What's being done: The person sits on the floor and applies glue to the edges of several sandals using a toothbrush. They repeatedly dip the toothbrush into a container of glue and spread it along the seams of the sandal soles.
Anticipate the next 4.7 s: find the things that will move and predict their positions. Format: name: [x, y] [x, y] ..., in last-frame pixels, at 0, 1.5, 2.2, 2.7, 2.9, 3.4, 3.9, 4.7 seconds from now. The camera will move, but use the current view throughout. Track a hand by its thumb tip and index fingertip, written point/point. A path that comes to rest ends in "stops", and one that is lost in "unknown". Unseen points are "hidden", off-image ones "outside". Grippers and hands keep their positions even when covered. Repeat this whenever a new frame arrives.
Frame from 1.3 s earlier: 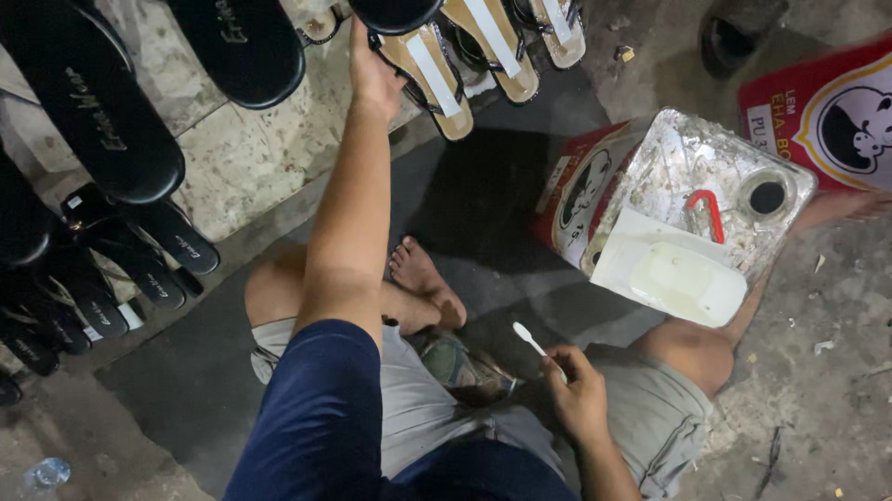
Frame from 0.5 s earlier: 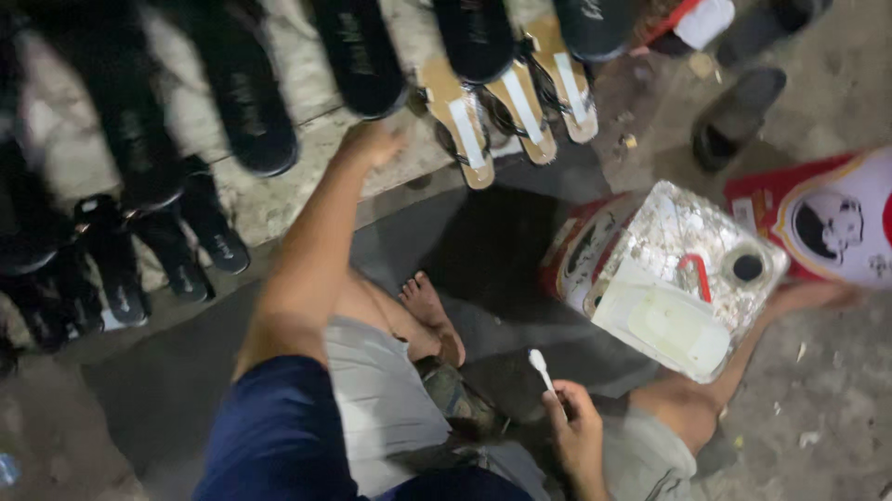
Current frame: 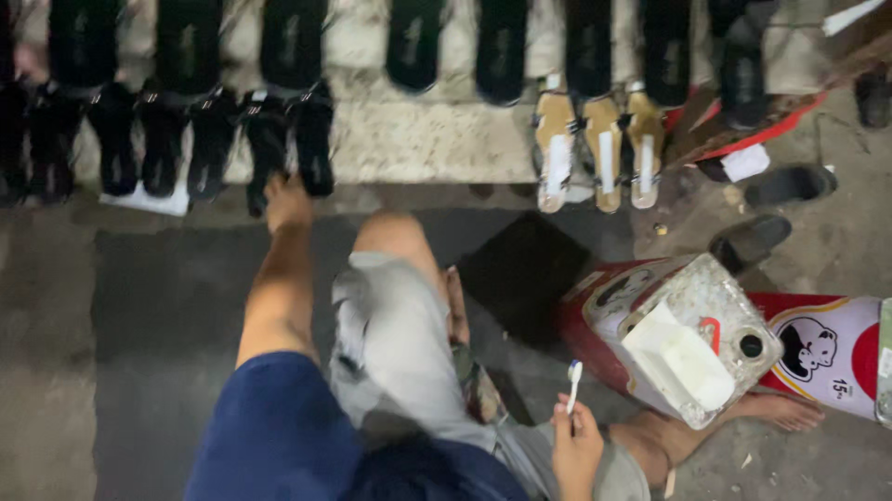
white toothbrush with blue bristles: [571, 392] [634, 468] [641, 454] [647, 444] [612, 438] [631, 478] [629, 476] [650, 481]
black strappy sandal with tan underside: [314, 139] [546, 399] [515, 359] [564, 371] [576, 380] [580, 385] [579, 385] [588, 431]
left hand: [312, 196]/[291, 162] [588, 372]/[628, 356] [567, 432]/[580, 343] [589, 448]/[610, 383] [588, 463]/[615, 412] [593, 468]/[618, 420] [590, 466]/[617, 432] outside/[642, 438]
right hand: [558, 397]/[560, 386] [577, 495]/[592, 487] [727, 368]/[726, 358] [653, 464]/[661, 452] [619, 461]/[626, 449] [632, 485]/[647, 480] [629, 485]/[641, 476] [652, 486]/[668, 485]

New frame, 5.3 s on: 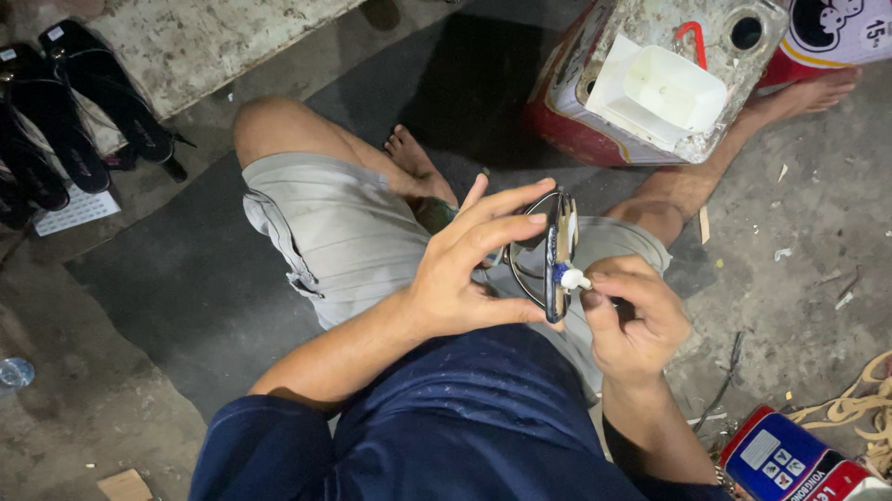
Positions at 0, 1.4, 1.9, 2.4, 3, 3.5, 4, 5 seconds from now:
white toothbrush with blue bristles: [590, 284] [599, 274] [598, 297] [713, 113] [676, 173] [585, 239] [606, 232] [581, 261]
black strappy sandal with tan underside: [557, 257] [566, 305] [564, 321] [491, 281] [502, 270] [544, 291] [548, 299] [540, 287]
left hand: [541, 320]/[539, 219] [542, 353]/[551, 222] [531, 345]/[551, 222] [451, 192]/[510, 214] [463, 189]/[500, 165] [520, 223]/[544, 174] [527, 241]/[550, 185] [511, 225]/[532, 164]
right hand: [587, 289]/[599, 277] [606, 274]/[619, 264] [612, 287]/[621, 276] [695, 118]/[709, 98] [685, 185]/[685, 175] [591, 244]/[606, 238] [615, 240]/[626, 234] [586, 265]/[602, 256]

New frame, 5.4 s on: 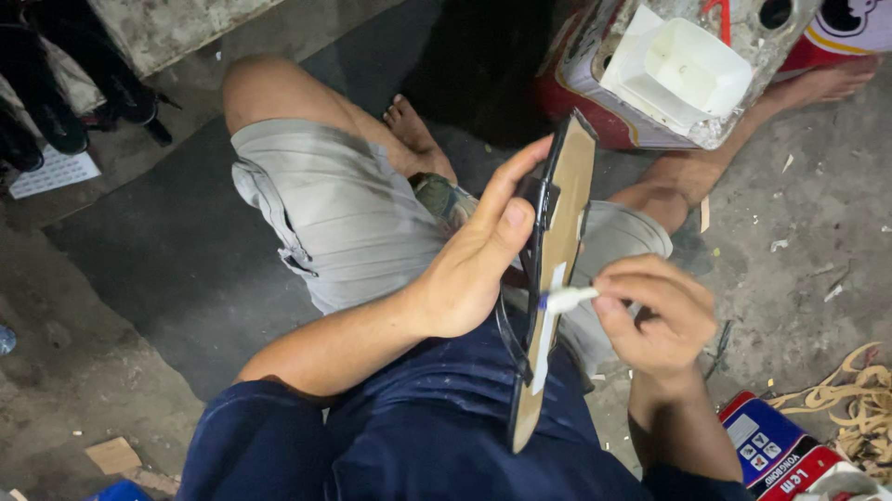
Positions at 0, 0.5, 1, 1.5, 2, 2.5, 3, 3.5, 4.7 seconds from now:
white toothbrush with blue bristles: [588, 292] [634, 301] [608, 246] [727, 88] [708, 161] [629, 180] [583, 225] [578, 246] [575, 261]
black strappy sandal with tan underside: [551, 278] [528, 199] [529, 125] [499, 160] [520, 148] [584, 186] [570, 149] [547, 139] [556, 147]
left hand: [520, 210]/[550, 149] [463, 146]/[495, 76] [479, 189]/[550, 142] [462, 178]/[498, 158] [469, 160]/[529, 176] [524, 218]/[573, 199] [512, 215]/[548, 149] [497, 212]/[536, 136] [504, 215]/[540, 138]
right hand: [601, 284]/[611, 277] [582, 314]/[581, 280] [542, 263]/[545, 238] [731, 95]/[734, 86] [720, 169]/[721, 161] [638, 187]/[648, 177] [594, 230]/[602, 222] [588, 249]/[598, 238] [585, 263]/[594, 254]

